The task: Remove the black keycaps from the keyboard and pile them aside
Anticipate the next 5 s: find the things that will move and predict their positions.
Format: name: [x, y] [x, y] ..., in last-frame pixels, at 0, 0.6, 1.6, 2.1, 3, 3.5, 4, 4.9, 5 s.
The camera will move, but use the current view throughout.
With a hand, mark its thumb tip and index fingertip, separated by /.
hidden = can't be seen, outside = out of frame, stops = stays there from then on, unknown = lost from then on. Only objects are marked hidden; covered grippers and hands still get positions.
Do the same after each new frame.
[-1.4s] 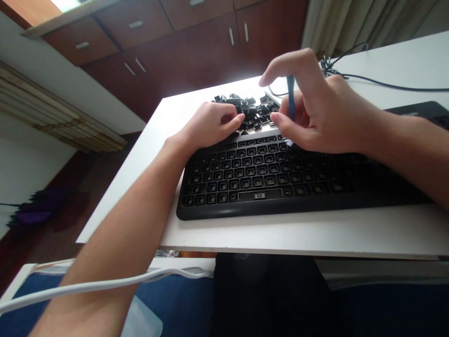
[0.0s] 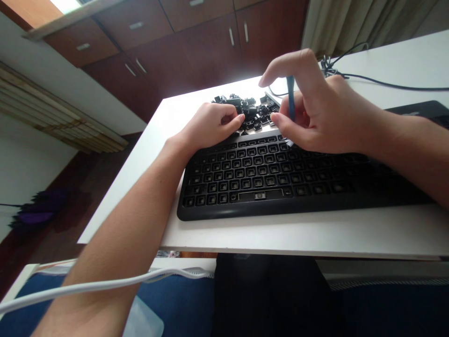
right hand: [276, 126]/[261, 89] [275, 125]/[261, 84] [274, 125]/[261, 86] [275, 125]/[262, 85] [275, 125]/[260, 84] [274, 125]/[260, 85] [275, 124]/[259, 85] [277, 125]/[263, 96] [276, 126]/[264, 100]

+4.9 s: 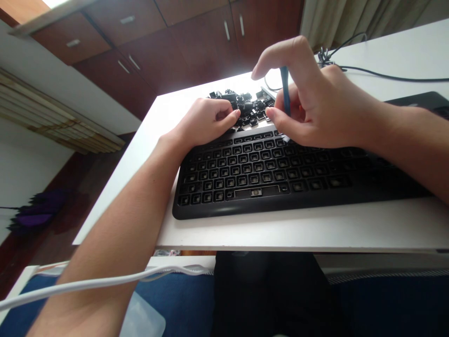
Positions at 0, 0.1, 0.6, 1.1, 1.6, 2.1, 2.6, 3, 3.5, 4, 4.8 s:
right hand: [272, 119]/[257, 89] [271, 120]/[258, 93] [271, 121]/[255, 90] [270, 121]/[254, 81] [271, 119]/[253, 78] [271, 122]/[253, 82] [272, 121]/[253, 80] [271, 120]/[254, 80] [270, 122]/[254, 81] [270, 122]/[254, 80] [270, 122]/[254, 84]

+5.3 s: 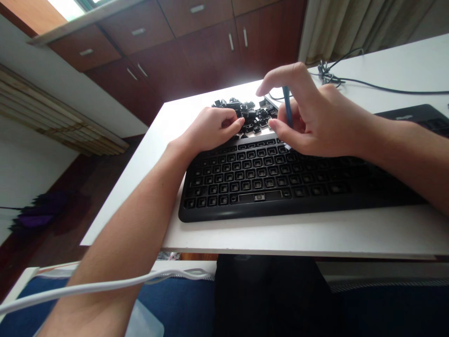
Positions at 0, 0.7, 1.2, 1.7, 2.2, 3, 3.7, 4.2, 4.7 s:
right hand: [271, 134]/[260, 96] [273, 132]/[260, 96] [274, 130]/[258, 95] [274, 132]/[258, 96] [273, 133]/[257, 96] [273, 132]/[258, 97] [274, 132]/[258, 97] [274, 132]/[256, 96] [273, 129]/[266, 111]

